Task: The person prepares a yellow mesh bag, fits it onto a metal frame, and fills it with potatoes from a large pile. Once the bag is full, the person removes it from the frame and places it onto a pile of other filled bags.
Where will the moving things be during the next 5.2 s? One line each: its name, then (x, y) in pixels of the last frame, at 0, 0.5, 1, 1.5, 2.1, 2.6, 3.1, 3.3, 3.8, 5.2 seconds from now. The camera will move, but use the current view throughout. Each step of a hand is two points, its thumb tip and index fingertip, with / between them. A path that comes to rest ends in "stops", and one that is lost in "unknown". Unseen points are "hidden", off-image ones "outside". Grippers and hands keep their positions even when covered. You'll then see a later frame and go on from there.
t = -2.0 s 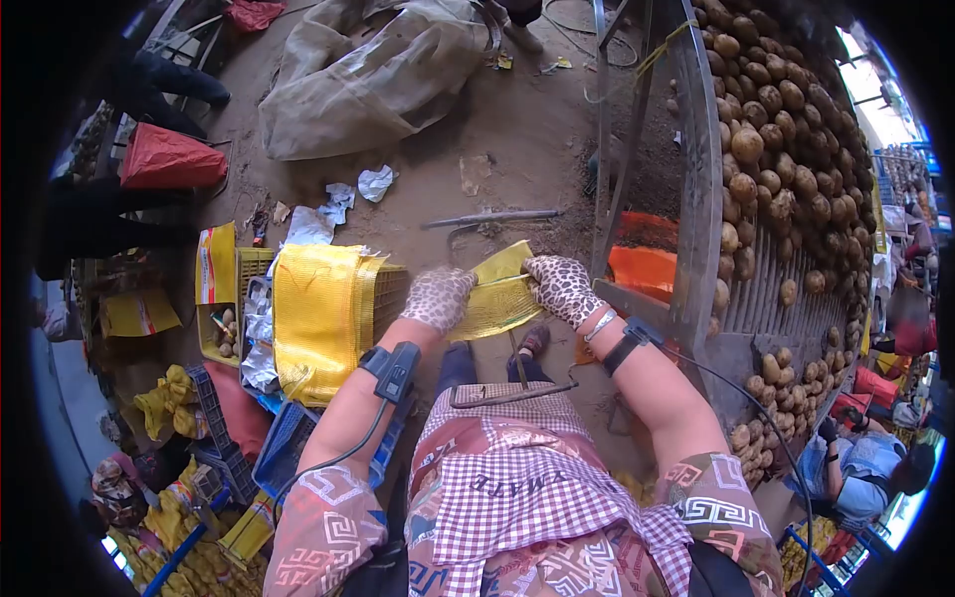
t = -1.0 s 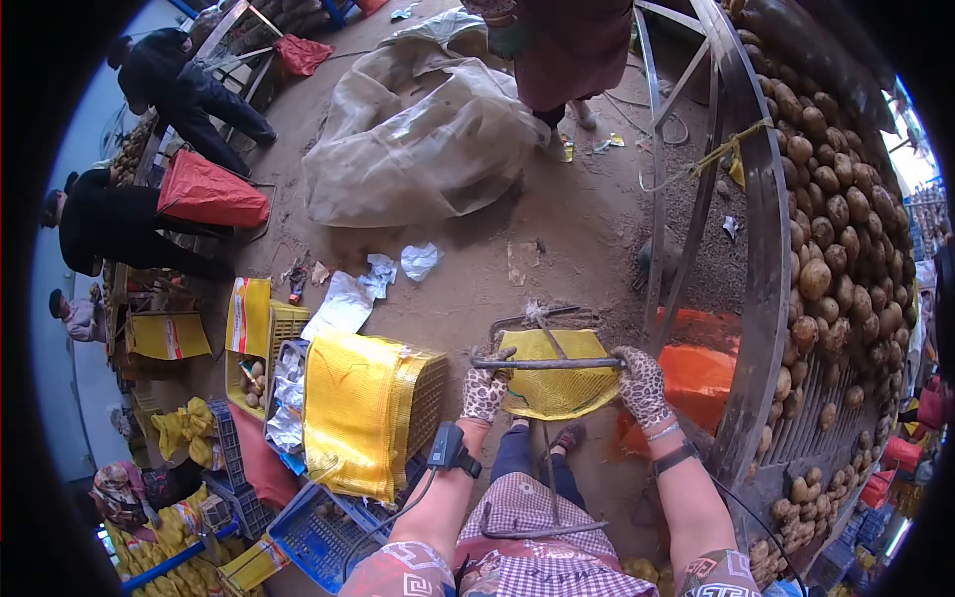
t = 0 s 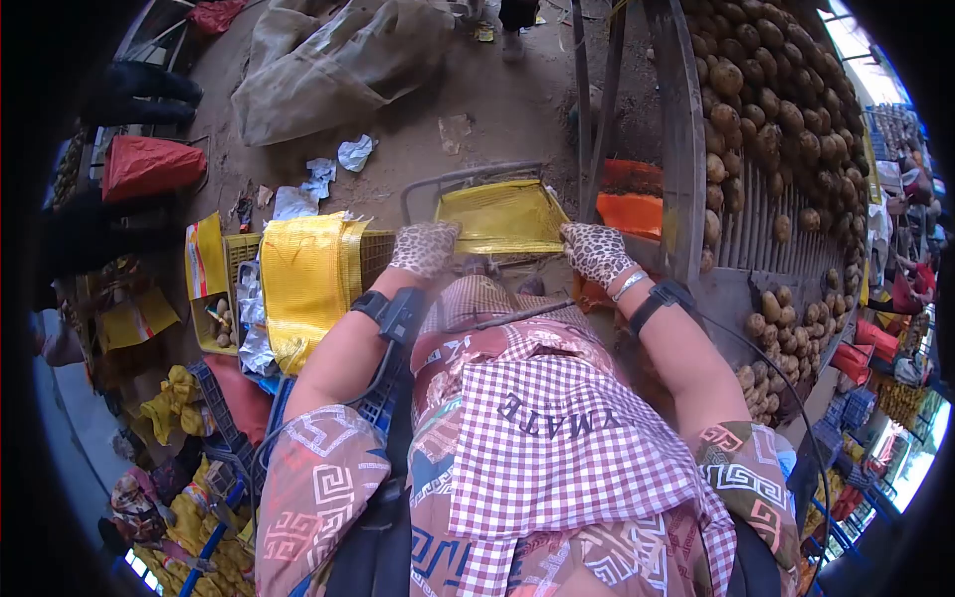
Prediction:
yellow mesh bag: (503, 219) (517, 257) (511, 253) (510, 251) (544, 244) stops
round tan potato: hidden hidden hidden hidden hidden hidden hidden hidden (740, 212) (796, 248)
left hand: (448, 256)/(452, 236) (457, 295)/(456, 285) (456, 301)/(458, 293) (449, 290)/(467, 276) (498, 312)/(492, 284) (717, 284)/(728, 247) (729, 249)/(740, 217) (742, 313)/(760, 288) (729, 233)/(742, 197) (797, 212)/(801, 232)
right hand: (572, 243)/(565, 234) (603, 284)/(584, 269) (593, 279)/(572, 262) (586, 280)/(568, 259) (627, 379)/(622, 359) (698, 437)/(701, 427) (756, 401)/(762, 394) (769, 383)/(776, 375) (786, 308)/(794, 290) (825, 187)/(831, 174)

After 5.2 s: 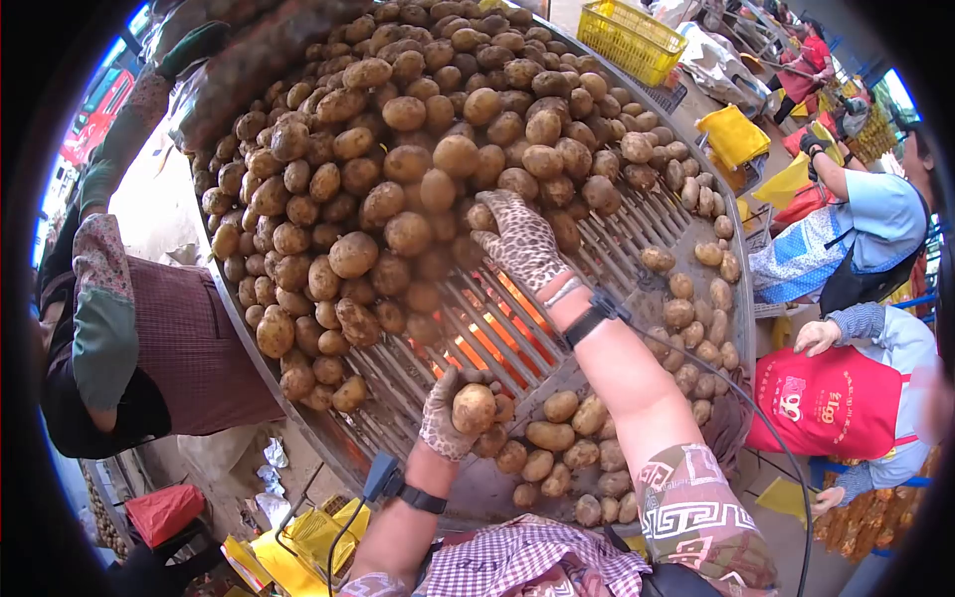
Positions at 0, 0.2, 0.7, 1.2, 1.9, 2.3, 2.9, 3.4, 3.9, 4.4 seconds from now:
round tan potato: (473, 407) (462, 400) (484, 436) (479, 443) (352, 575) hidden hidden hidden hidden hidden
oblong muddy potato: (483, 218) (517, 252) (493, 389) (473, 398) (326, 567) hidden hidden hidden hidden hidden
oblong brown potato: hidden hidden (562, 227) (526, 330) (336, 551) hidden hidden hidden hidden hidden
large round potato: hidden hidden hidden hidden hidden (518, 394) (518, 394) (483, 450) (444, 529) (350, 556)
round speckled potato: hidden hidden hidden hidden hidden (543, 437) (577, 419) (585, 473) (478, 536) (348, 562)
left hand: (441, 366)/(477, 368) (433, 358)/(469, 343) (456, 383)/(494, 378) (435, 393)/(485, 374) (321, 575)/(323, 552) (322, 529)/(331, 523) (515, 473)/(494, 431) (451, 479)/(499, 444) (406, 585)/(411, 518) outside/(325, 560)
right hand: (486, 235)/(486, 199) (545, 237)/(512, 238) (558, 237)/(589, 217) (544, 324)/(523, 304) (457, 527)/(443, 508) (506, 490)/(496, 475) (575, 435)/(591, 391) (579, 486)/(600, 435) (482, 550)/(480, 493) (350, 571)/(340, 530)

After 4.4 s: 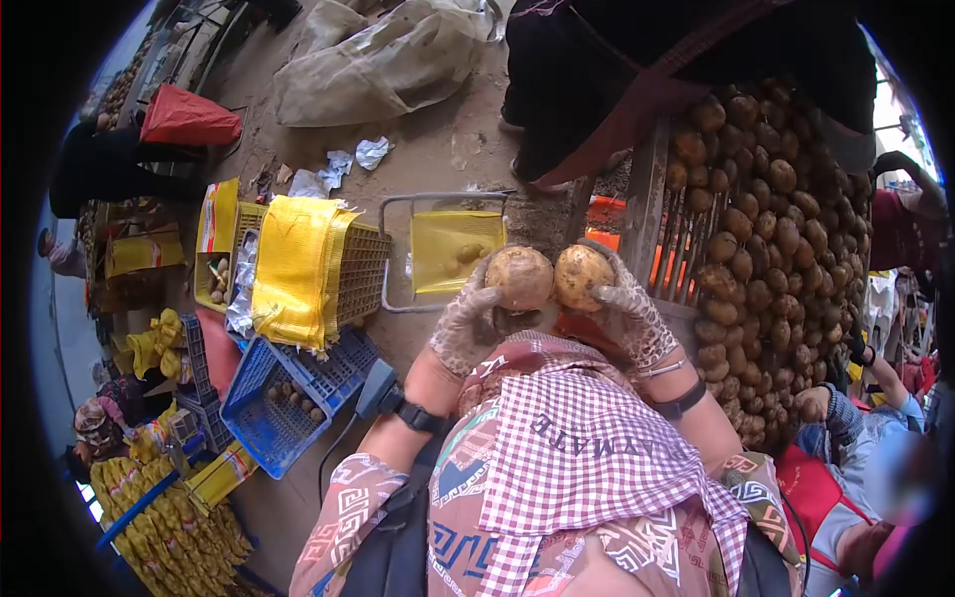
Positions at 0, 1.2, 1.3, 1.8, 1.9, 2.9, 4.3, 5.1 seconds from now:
large round potato: (518, 278) (524, 290) (520, 288) (426, 256) (430, 255) hidden hidden hidden
round speckled potato: (583, 278) (621, 225) hidden hidden hidden hidden hidden hidden
oval brown potato: hidden hidden hidden hidden hidden (689, 342) (498, 319) hidden
round tan potato: hidden hidden hidden hidden hidden (774, 309) (518, 270) hidden
large rough muddy potato: hidden hidden hidden hidden hidden (797, 294) (587, 284) (480, 276)
left hand: (499, 291)/(513, 250) (503, 291)/(526, 255) (496, 286)/(522, 253) (441, 255)/(432, 234) (437, 248)/(429, 238) (709, 315)/(710, 320) (485, 257)/(531, 264) (432, 264)/(452, 236)
right hand: (599, 288)/(581, 244) (620, 220)/(613, 213) (625, 246)/(616, 240) (683, 352)/(692, 341) (729, 360)/(747, 353) (753, 319)/(778, 306) (628, 285)/(589, 253) (482, 308)/(482, 241)

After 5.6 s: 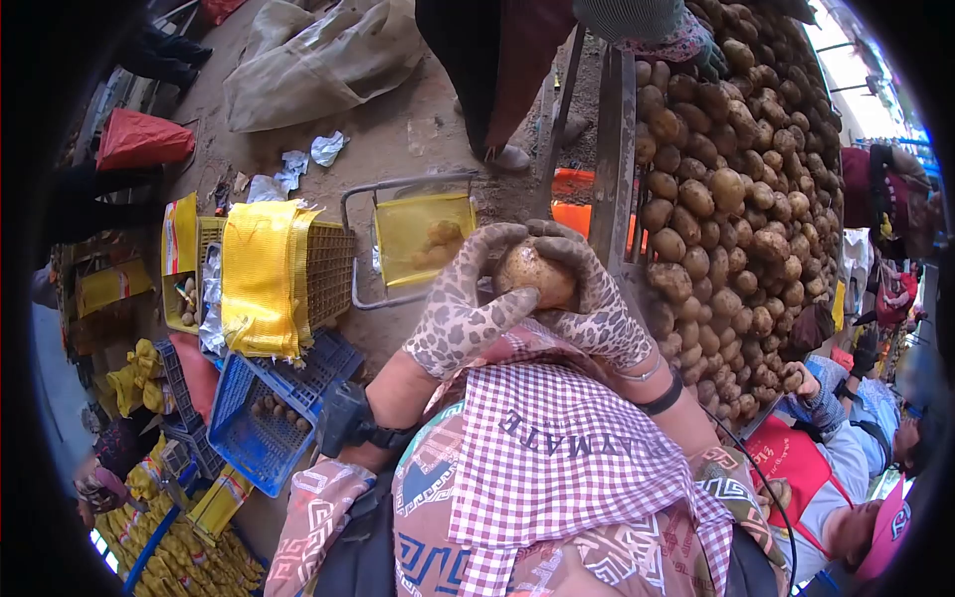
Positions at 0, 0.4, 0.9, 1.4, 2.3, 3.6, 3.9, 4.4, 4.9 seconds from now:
large rough muddy potato: (536, 276) (589, 283) (568, 297) (544, 272) (655, 287) stops
round tan potato: hidden hidden hidden hidden hidden (642, 330) (601, 332) (590, 273) (432, 273)
round brown potato: hidden hidden hidden hidden hidden (675, 304) (635, 295) (616, 228) (442, 241)
smooth oval potato: hidden hidden hidden hidden hidden (678, 262) (662, 252) (651, 238) (547, 274)
left hand: (534, 297)/(520, 231) (570, 279)/(576, 239) (575, 212)/(576, 169) (429, 189)/(426, 159) (569, 258)/(584, 246) (662, 286)/(677, 287) (616, 285)/(642, 299) (587, 219)/(620, 222) (418, 231)/(450, 227)
right hand: (531, 322)/(537, 243) (578, 325)/(597, 246) (571, 328)/(574, 248) (547, 297)/(544, 230) (714, 306)/(738, 287) (689, 283)/(683, 271) (660, 263)/(676, 239) (645, 252)/(648, 211) (555, 302)/(542, 240)

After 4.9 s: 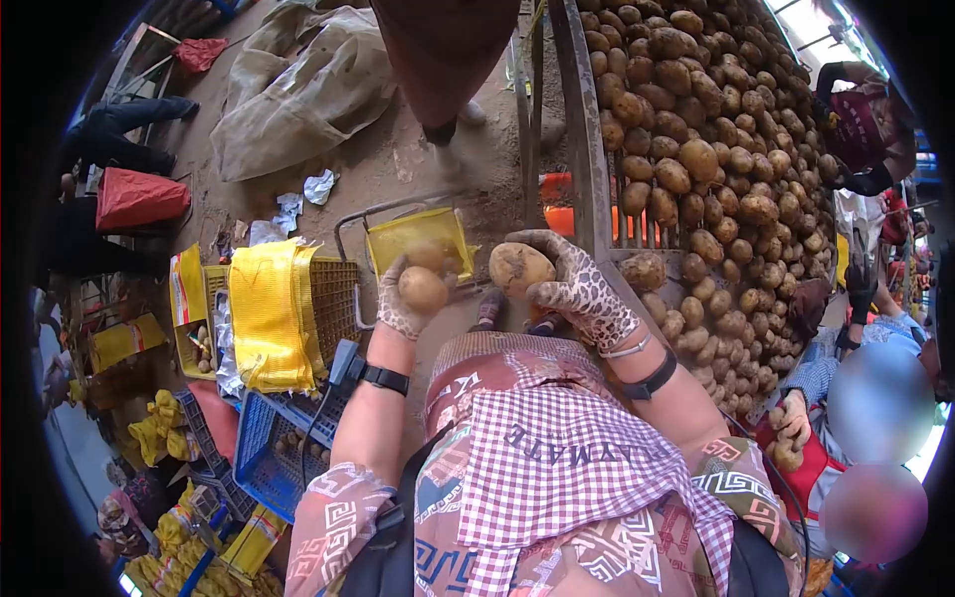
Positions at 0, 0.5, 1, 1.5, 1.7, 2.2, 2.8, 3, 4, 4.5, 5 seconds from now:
smooth oval potato: (519, 267) (503, 281) (561, 300) (599, 317) (637, 303) (529, 302) hidden hidden hidden hidden hidden
oval brown potato: hidden hidden (735, 252) (722, 243) (741, 254) (594, 259) hidden hidden hidden hidden hidden
smooth tan potato: hidden hidden hidden hidden hidden hidden hidden hidden (647, 184) (687, 162) (525, 270)
round tan potato: hidden hidden hidden hidden hidden hidden hidden hidden hidden (707, 147) (549, 234)
round muddy potato: hidden hidden hidden hidden hidden hidden hidden hidden (680, 194) (746, 271) (606, 255)
left hand: (403, 250)/(434, 242) (491, 273)/(486, 255) (563, 257)/(578, 278) (619, 274)/(630, 291) (662, 257)/(670, 263) (535, 247)/(564, 254) (462, 217)/(461, 210) (597, 228)/(603, 213) (661, 157)/(660, 161) (714, 147)/(705, 131) (524, 220)/(545, 222)
right hand: (527, 292)/(512, 237) (494, 310)/(501, 256) (616, 307)/(634, 274) (696, 245)/(717, 232) (738, 244)/(727, 239) (664, 256)/(672, 235) (665, 204)/(675, 173) (678, 211)/(701, 186) (677, 204)/(682, 177) (775, 275)/(750, 248) (621, 223)/(587, 224)

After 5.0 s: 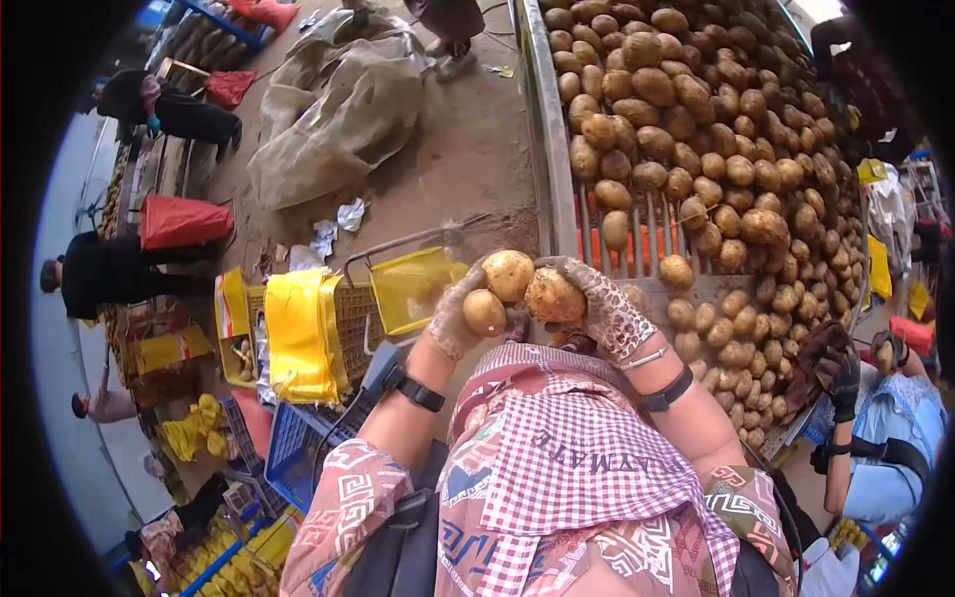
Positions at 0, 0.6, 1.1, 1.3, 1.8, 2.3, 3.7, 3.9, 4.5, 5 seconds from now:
oval speckled potato: hidden hidden (731, 255) (732, 254) (701, 303) (687, 313) hidden hidden hidden hidden
large oblong muddy potato: (764, 227) (764, 227) (764, 227) (764, 227) (764, 227) (760, 225) (533, 303) (534, 305) (457, 320) (467, 319)
left hand: (477, 264)/(507, 262) (392, 289)/(405, 290) (654, 279)/(660, 258) (681, 288)/(692, 258) (685, 241)/(706, 262) (675, 242)/(713, 265) (403, 279)/(419, 280) (419, 280)/(411, 273) (440, 324)/(469, 298) (429, 319)/(468, 296)
right hand: (564, 264)/(538, 265) (476, 295)/(479, 284) (718, 268)/(742, 244) (724, 264)/(746, 241) (739, 297)/(756, 261) (764, 238)/(765, 217) (553, 273)/(513, 285) (553, 271)/(510, 287) (473, 328)/(473, 288) (496, 317)/(491, 301)

